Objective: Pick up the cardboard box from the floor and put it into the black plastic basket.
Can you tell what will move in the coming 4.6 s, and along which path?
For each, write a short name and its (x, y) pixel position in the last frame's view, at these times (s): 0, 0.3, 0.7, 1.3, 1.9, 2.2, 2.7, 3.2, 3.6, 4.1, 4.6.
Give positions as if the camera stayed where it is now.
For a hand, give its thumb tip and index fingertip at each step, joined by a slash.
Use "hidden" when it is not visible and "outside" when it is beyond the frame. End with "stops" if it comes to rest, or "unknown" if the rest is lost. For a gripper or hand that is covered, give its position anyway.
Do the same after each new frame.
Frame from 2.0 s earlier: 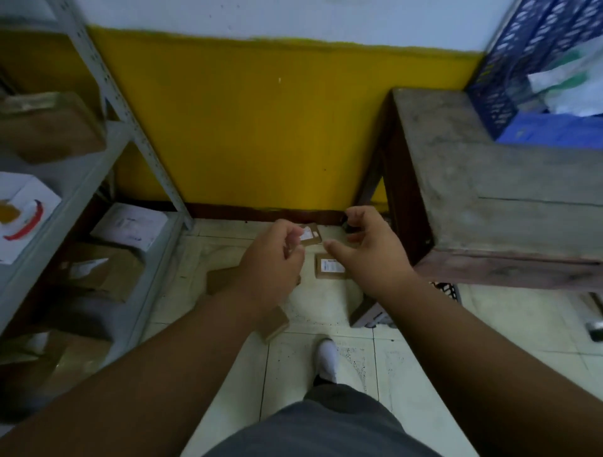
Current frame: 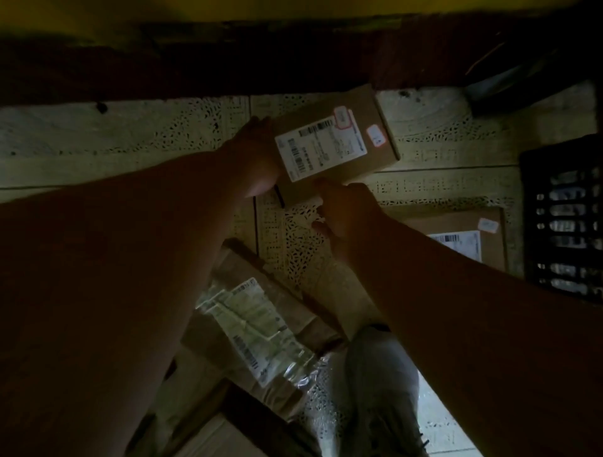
flat cardboard box with two red-edged stickers: (332, 144) (317, 164) hidden hidden hidden hidden hidden hidden hidden hidden outside
left hand: (279, 160)/(275, 129) (280, 144)/(258, 139) unknown

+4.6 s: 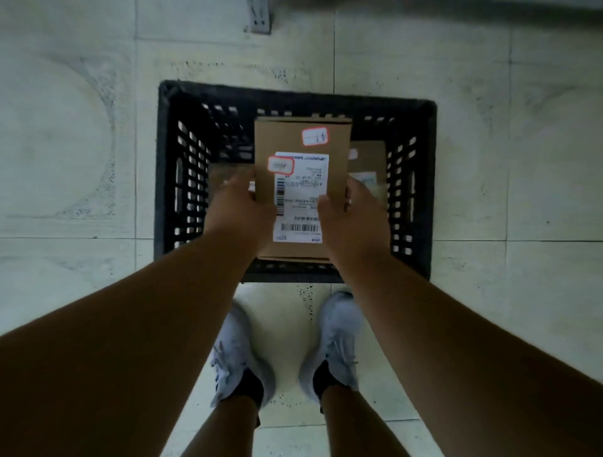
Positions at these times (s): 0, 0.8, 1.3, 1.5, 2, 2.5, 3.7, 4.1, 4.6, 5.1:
flat cardboard box with two red-edged stickers: (301, 188) (304, 199) (303, 204) (302, 206) (302, 206) hidden hidden hidden hidden hidden
left hand: (269, 180)/(267, 176) (277, 213)/(280, 197) (267, 207)/(268, 194) (264, 215)/(265, 192) (267, 167)/(275, 139) unknown
right hand: (323, 192)/(328, 193) (294, 234)/(300, 220) (290, 236)/(283, 217) (289, 233)/(285, 217) (286, 167)/(278, 143) unknown

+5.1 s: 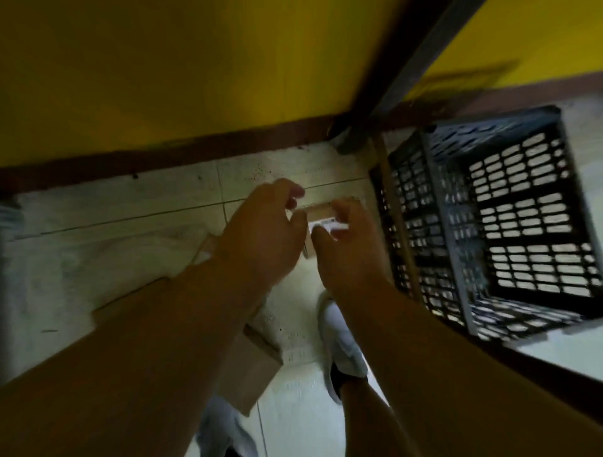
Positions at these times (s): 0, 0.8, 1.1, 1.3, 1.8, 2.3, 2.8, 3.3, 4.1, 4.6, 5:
flat cardboard box with one red-edged sticker: (325, 226) (328, 218) (298, 171) (242, 127) hidden hidden hidden hidden hidden hidden hidden
left hand: (301, 208)/(304, 187) (319, 212)/(306, 210) (280, 164)/(268, 175) (211, 117)/(202, 133) unknown
right hand: (315, 225)/(330, 202) (328, 224)/(342, 226) (302, 157)/(319, 167) (259, 98)/(283, 117) unknown

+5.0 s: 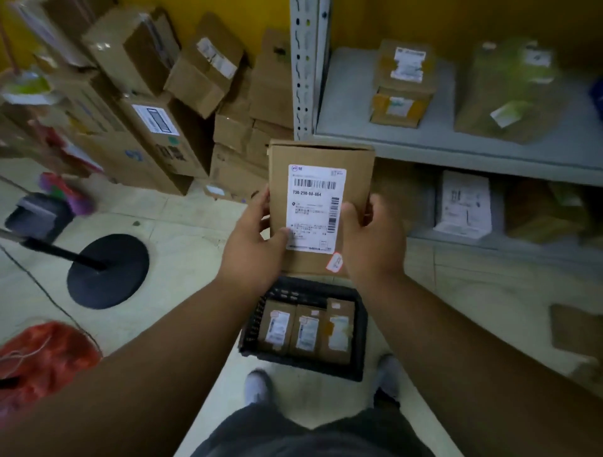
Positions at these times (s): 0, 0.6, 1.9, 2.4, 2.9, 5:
flat cardboard box with one red-edged sticker: (318, 208) (292, 304) (297, 336) hidden hidden hidden
left hand: (287, 227)/(273, 180) (279, 308)/(278, 296) (294, 306)/(303, 301) (395, 323)/(418, 318) outside outside
right hand: (351, 199)/(353, 202) (304, 302)/(311, 299) (305, 308)/(307, 298) (412, 343)/(441, 321) outside outside

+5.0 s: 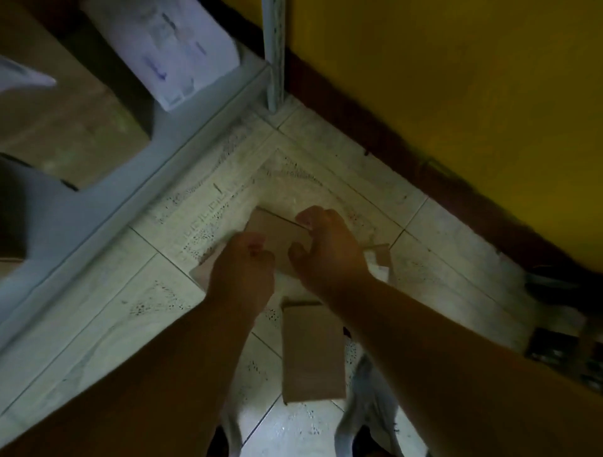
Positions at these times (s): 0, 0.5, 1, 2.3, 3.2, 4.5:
flat cardboard box with white label: (277, 237) (274, 226) (272, 213) hidden hidden hidden

